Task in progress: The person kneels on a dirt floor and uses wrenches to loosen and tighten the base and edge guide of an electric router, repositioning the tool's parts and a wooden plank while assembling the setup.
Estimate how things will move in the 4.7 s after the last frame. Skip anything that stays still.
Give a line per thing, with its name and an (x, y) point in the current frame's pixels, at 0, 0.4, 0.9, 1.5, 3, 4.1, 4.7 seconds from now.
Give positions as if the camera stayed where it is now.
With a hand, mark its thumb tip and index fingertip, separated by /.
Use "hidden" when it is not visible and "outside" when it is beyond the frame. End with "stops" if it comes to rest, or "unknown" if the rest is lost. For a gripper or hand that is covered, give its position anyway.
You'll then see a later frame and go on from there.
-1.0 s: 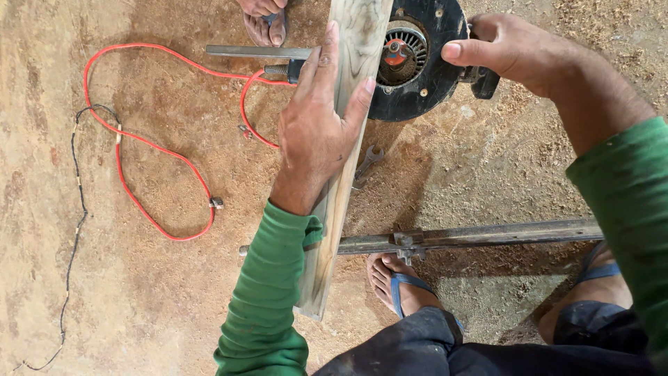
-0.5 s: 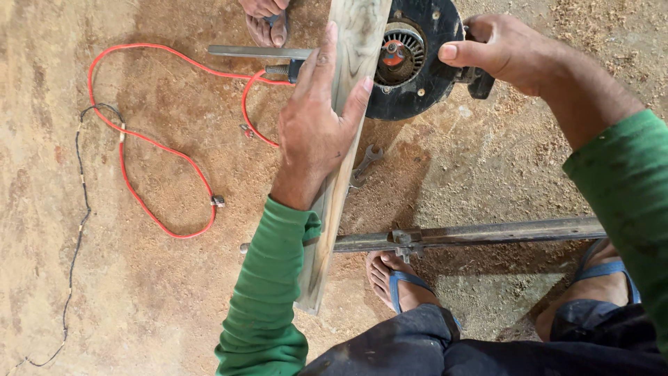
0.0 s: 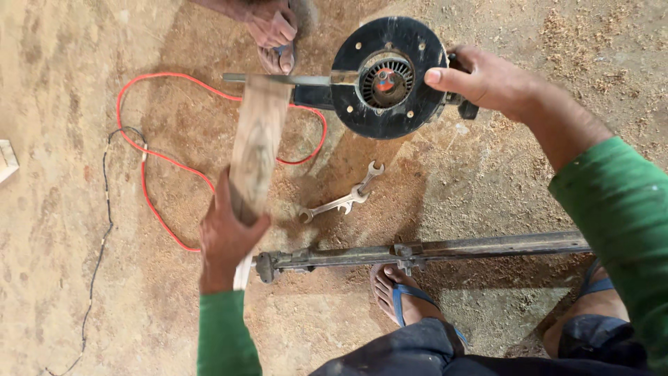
wooden plank: (252, 172) (322, 165) (291, 207) (296, 200) (218, 205) (238, 229) (238, 229)
electric router with round black base: (387, 80) (395, 102) (331, 119) (323, 124) (325, 123) (355, 132) (358, 120)
left hand: (271, 211)/(221, 160) (330, 202)/(283, 136) (293, 175)/(243, 152) (285, 151)/(243, 132) (213, 173)/(171, 155) (312, 114)/(332, 109) (307, 128)/(323, 118)
right hand: (429, 80)/(441, 74) (426, 107)/(435, 113) (401, 140)/(384, 146) (337, 142)/(325, 147) (348, 136)/(342, 146) (409, 178)/(408, 169) (420, 155)/(426, 140)

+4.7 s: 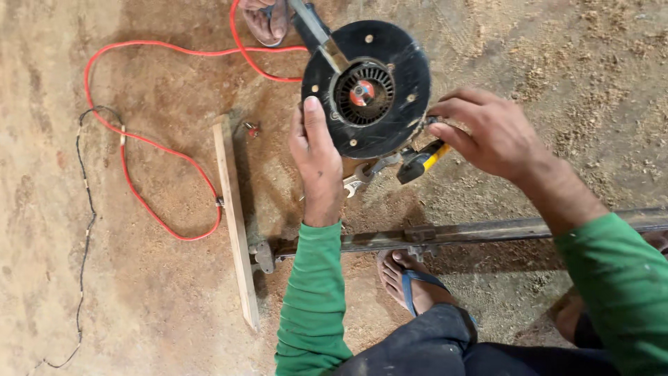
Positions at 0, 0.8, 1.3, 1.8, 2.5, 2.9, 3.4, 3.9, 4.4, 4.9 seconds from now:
electric router with round black base: (365, 92) (355, 100) (344, 119) (345, 112) (350, 104) (351, 103) (356, 92) (379, 45) (383, 39) (380, 44)
left hand: (308, 102)/(325, 90) (296, 94)/(318, 95) (287, 110)/(307, 110) (286, 106)/(305, 114) (298, 97)/(312, 111) (297, 96)/(314, 96) (298, 107)/(308, 100) (351, 90)/(363, 83) (327, 117)/(297, 86) (336, 85)/(319, 66)
right hand: (434, 130)/(439, 113) (420, 134)/(427, 131) (404, 153)/(418, 161) (407, 117)/(403, 119) (380, 125)/(406, 105) (379, 107)/(406, 105) (391, 57)/(412, 61) outside outside outside/(448, 6)

